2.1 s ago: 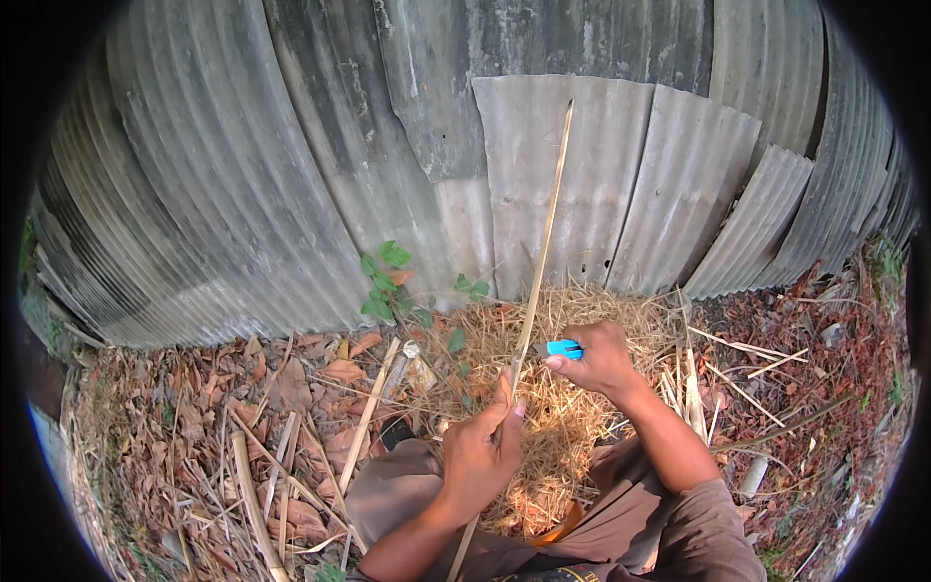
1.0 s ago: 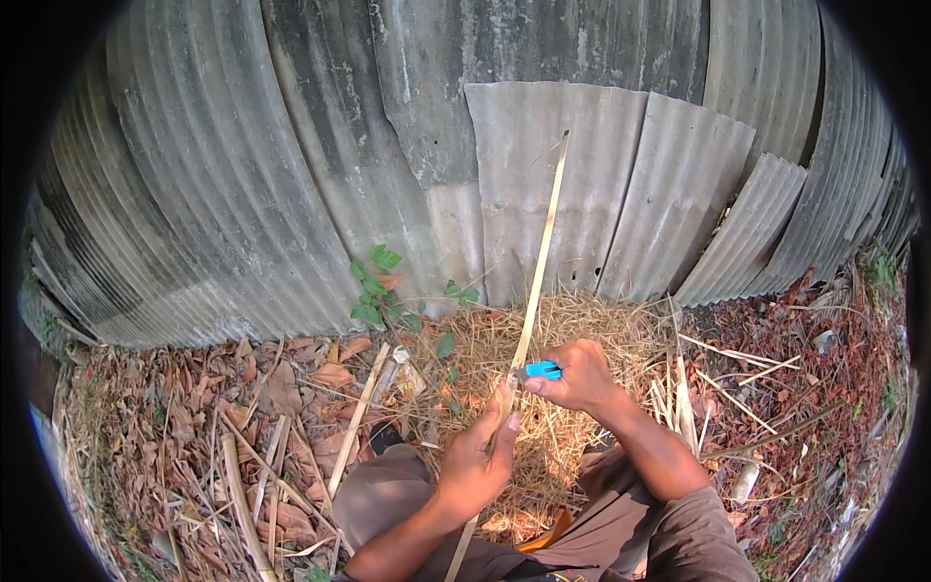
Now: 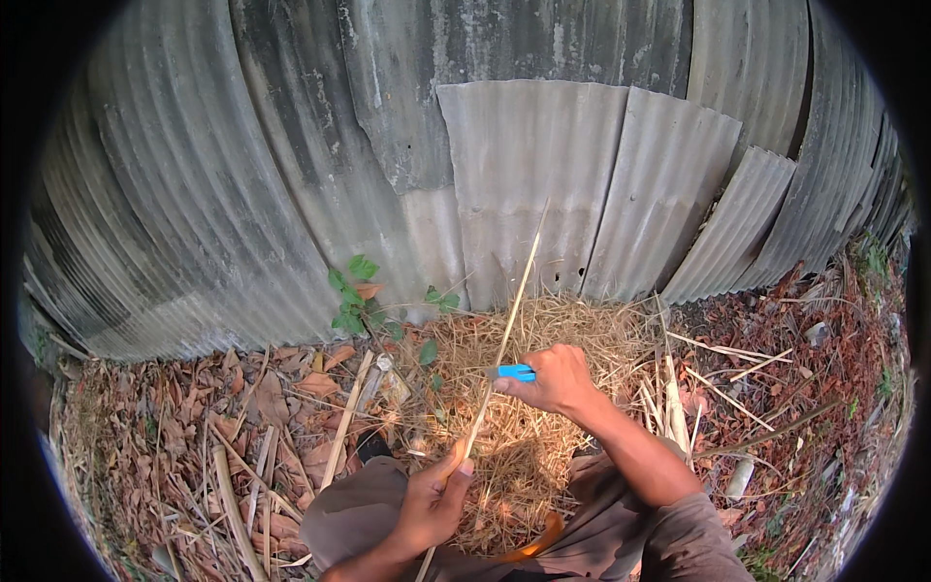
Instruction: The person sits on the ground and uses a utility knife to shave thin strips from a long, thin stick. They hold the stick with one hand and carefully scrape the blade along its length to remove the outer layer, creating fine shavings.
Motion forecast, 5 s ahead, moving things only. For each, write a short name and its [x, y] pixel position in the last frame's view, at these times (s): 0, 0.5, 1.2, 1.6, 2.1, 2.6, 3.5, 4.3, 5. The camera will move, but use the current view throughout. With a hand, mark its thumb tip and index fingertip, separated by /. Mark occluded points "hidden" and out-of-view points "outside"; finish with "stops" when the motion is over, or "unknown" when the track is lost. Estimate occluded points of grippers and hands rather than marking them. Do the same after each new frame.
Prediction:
long thin bamboo stick: [486, 399] [483, 409] [552, 444] [437, 426] [512, 378] [523, 392] [491, 396] [513, 391] [586, 417]
blue utility knife: [515, 372] [523, 343] [642, 294] [621, 311] [544, 367] [562, 320] [522, 363] [540, 379] [523, 400]
left hand: [471, 470]/[476, 445] [475, 472]/[476, 441] [470, 581]/[466, 568] [428, 496]/[448, 480] [509, 415]/[517, 398] [509, 453]/[504, 422] [487, 444]/[481, 412] [496, 462]/[492, 426] [505, 540]/[511, 518]
right hand: [502, 378]/[542, 373] [497, 369]/[537, 354] [627, 285]/[647, 309] [603, 302]/[619, 334] [526, 382]/[556, 377] [534, 345]/[567, 346] [502, 385]/[541, 355] [515, 403]/[562, 373] [694, 270]/[693, 300]

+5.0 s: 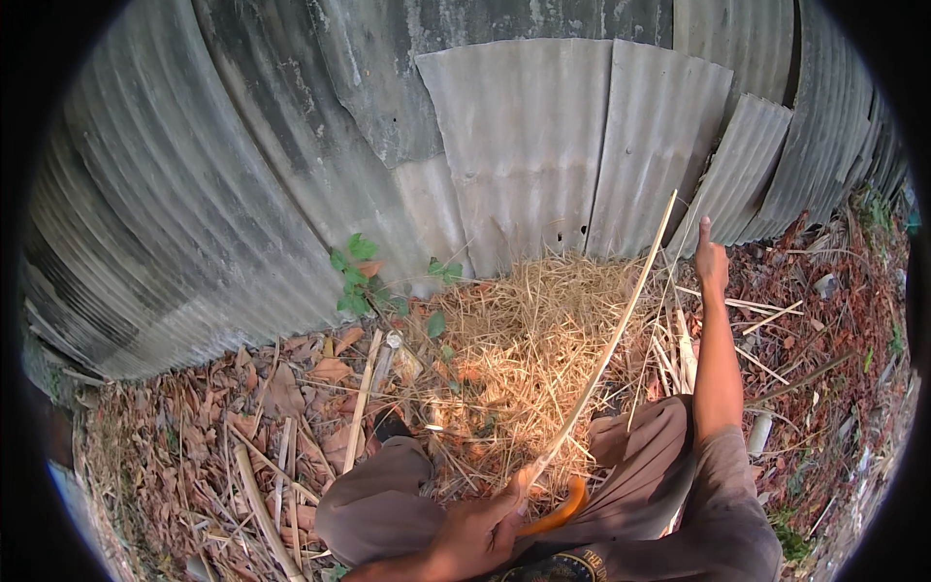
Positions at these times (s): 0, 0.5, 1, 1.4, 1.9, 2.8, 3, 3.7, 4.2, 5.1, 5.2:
long thin bamboo stick: [596, 375] [476, 370] [510, 358] [512, 360] [510, 356] [501, 351] [512, 352] [509, 348] [509, 360] stops
blue utility knife: [531, 364] [520, 379] [536, 349] [540, 345] [583, 299] [548, 334] [542, 341] [563, 319] [541, 319] stops
left hand: [524, 510]/[528, 486] [476, 439]/[464, 403] [508, 424]/[501, 386] [511, 423]/[507, 387] [508, 418]/[511, 384] [493, 412]/[505, 381] [504, 410]/[514, 379] [505, 417]/[508, 381] [512, 424]/[506, 389] [503, 425]/[505, 390] [502, 423]/[504, 389]
right hand: [694, 221]/[697, 252] [506, 401]/[547, 368] [509, 381]/[558, 347] [514, 374]/[563, 338] [551, 317]/[595, 305] [523, 354]/[567, 330] [514, 369]/[560, 341] [533, 342]/[578, 324] [523, 332]/[571, 314] [514, 345]/[559, 320] [514, 340]/[560, 317]

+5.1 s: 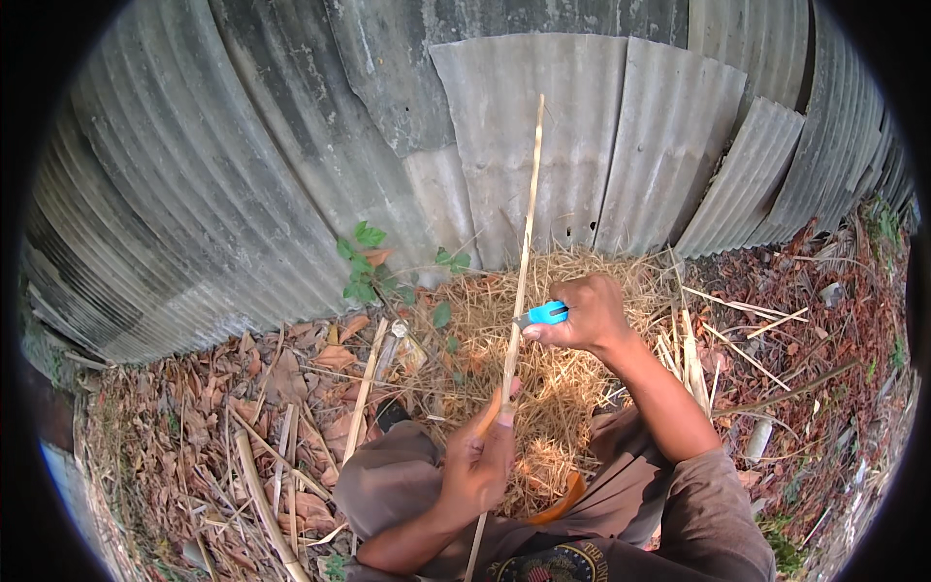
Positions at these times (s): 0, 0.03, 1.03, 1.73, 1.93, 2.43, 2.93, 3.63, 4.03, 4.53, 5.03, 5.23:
long thin bamboo stick: [512, 349] [512, 349] [549, 356] [516, 348] [527, 354] [517, 344] [546, 356] [548, 360] [581, 387] [536, 410] [543, 414] [544, 420]
blue utility knife: [545, 313] [546, 312] [594, 249] [547, 318] [569, 267] [549, 331] [587, 285] [583, 281] [649, 216] [664, 288] [593, 371] [609, 333]
left hand: [508, 416]/[510, 381] [507, 414]/[510, 380] [525, 433]/[543, 411] [511, 428]/[505, 385] [512, 425]/[509, 383] [509, 427]/[505, 380] [525, 442]/[524, 401] [527, 465]/[526, 417] [527, 530]/[532, 513] [476, 542]/[492, 513] [494, 540]/[499, 506] [498, 549]/[504, 518]
right hand: [521, 336]/[567, 313] [522, 331]/[567, 310] [560, 277]/[600, 280] [521, 346]/[566, 318] [541, 291]/[588, 283] [524, 352]/[571, 334] [557, 298]/[595, 294] [558, 302]/[604, 286] [630, 206]/[642, 236] [652, 281]/[653, 307] [575, 392]/[610, 369] [587, 351]/[615, 346]

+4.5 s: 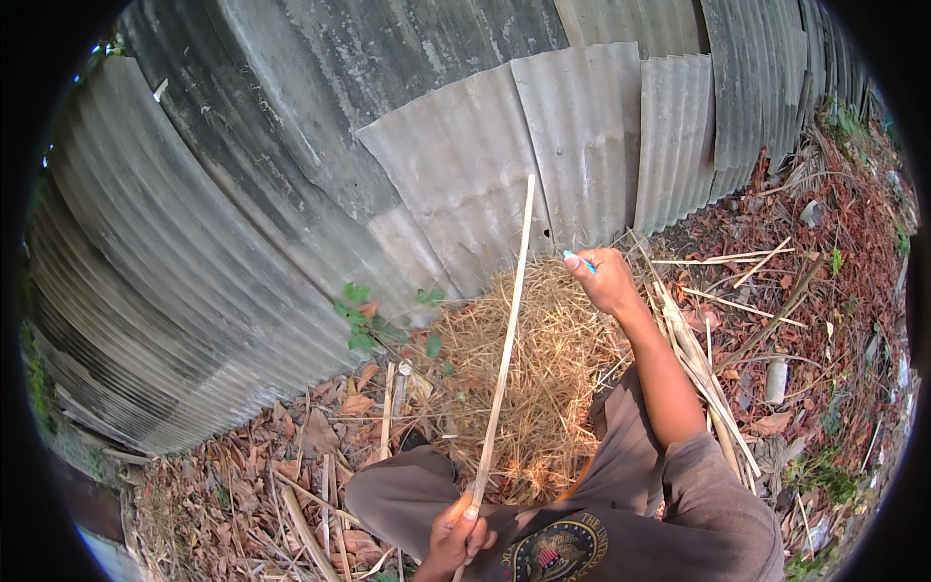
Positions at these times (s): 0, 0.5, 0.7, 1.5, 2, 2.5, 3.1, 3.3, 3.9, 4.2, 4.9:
long thin bamboo stick: [499, 390] [506, 393] [507, 397] [498, 407] [502, 429] [459, 395] [488, 382] [516, 388] [473, 402] [457, 386] [471, 391]
blue utility knife: [585, 263] [538, 347] [545, 313] [522, 335] [605, 226] [487, 360] [509, 325] [534, 276] [556, 252] [485, 376] [491, 368]
left hand: [468, 510]/[481, 485] [485, 507]/[486, 478] [489, 516]/[492, 488] [492, 539]/[496, 519] [476, 556]/[479, 538] [458, 525]/[460, 496] [485, 504]/[490, 472] [501, 527]/[502, 500] [471, 542]/[476, 515] [461, 474]/[460, 443] [484, 477]/[474, 445]
right hand: [563, 260]/[588, 282] [522, 367]/[558, 344] [523, 331]/[561, 325] [507, 339]/[546, 319] [581, 202]/[601, 236] [473, 388]/[508, 358] [489, 347]/[529, 324] [509, 298]/[549, 286] [533, 252]/[568, 273] [473, 403]/[510, 370] [474, 399]/[512, 361]

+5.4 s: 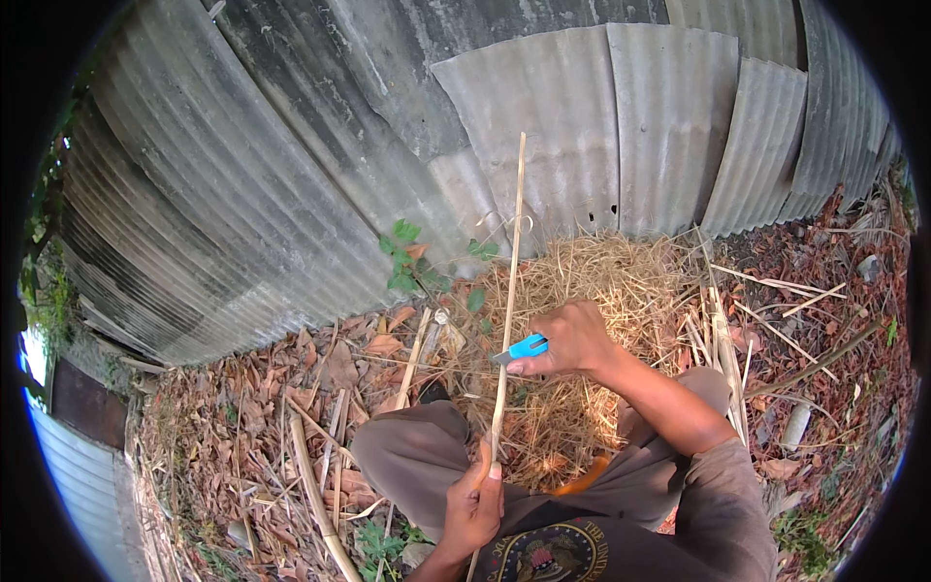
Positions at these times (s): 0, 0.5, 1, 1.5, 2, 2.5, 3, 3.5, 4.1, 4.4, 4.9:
long thin bamboo stick: [503, 367] [544, 376] [494, 405] [482, 364] [512, 374] [497, 371] [499, 380] [530, 392] [474, 383] [500, 389] [587, 414]
blue utility knife: [527, 348] [585, 242] [552, 296] [511, 358] [552, 282] [525, 340] [530, 350] [581, 251] [508, 375] [530, 321] [557, 295]
left hand: [498, 468]/[501, 462] [515, 504]/[512, 468] [463, 536]/[471, 513] [462, 464]/[469, 431] [492, 480]/[498, 444] [480, 484]/[486, 449] [473, 494]/[479, 460] [486, 518]/[497, 488] [464, 465]/[461, 432] [492, 470]/[489, 435] [497, 560]/[509, 530]
right hand: [507, 375]/[553, 347] [564, 251]/[598, 252] [644, 187]/[657, 227] [504, 380]/[530, 347] [539, 278]/[574, 276] [511, 363]/[554, 332] [516, 375]/[553, 344] [562, 258]/[594, 257] [495, 396]/[532, 372] [515, 348]/[548, 328] [647, 189]/[662, 227]

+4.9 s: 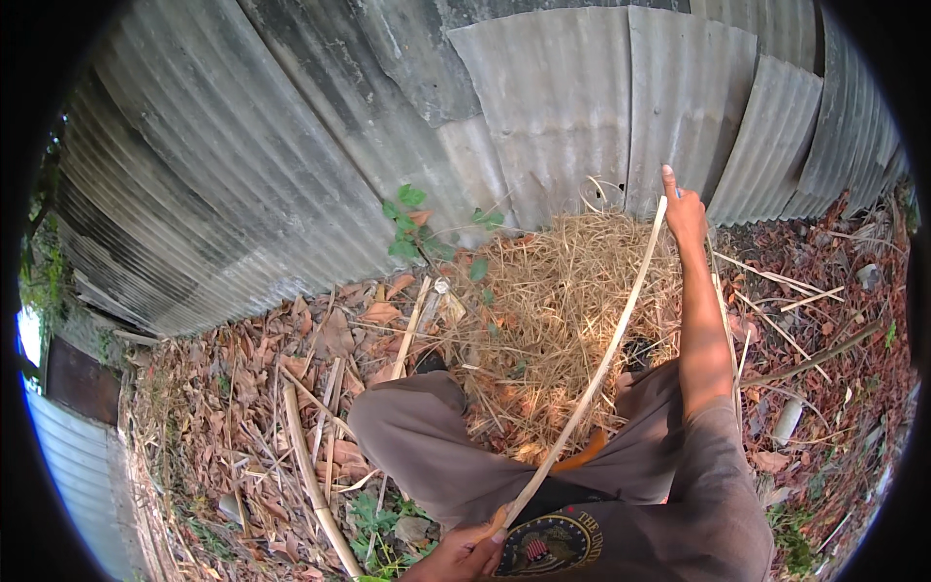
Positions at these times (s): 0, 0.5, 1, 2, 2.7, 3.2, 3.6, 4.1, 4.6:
long thin bamboo stick: [594, 387] [460, 339] [174, 323] [434, 255] [573, 255] [555, 268] [583, 273] [586, 314] [623, 388]
blue utility knife: [568, 265] [596, 239] [534, 295] [634, 223] [723, 195] [732, 200] [662, 195] [650, 203] [644, 410]
left hand: [499, 536]/[511, 505] [443, 468]/[442, 432] [222, 377]/[186, 328] [456, 240]/[472, 220] [345, 394]/[332, 395] [304, 477]/[269, 462] [440, 471]/[438, 426] [503, 503]/[518, 491] [546, 487]/[565, 465]
right hand: [660, 169]/[672, 208] [571, 232]/[600, 260] [521, 314]/[552, 295] [629, 195]/[610, 218] [709, 168]/[701, 182] [719, 175]/[716, 191] [639, 179]/[638, 201] [626, 184]/[620, 203] [620, 421]/[639, 410]

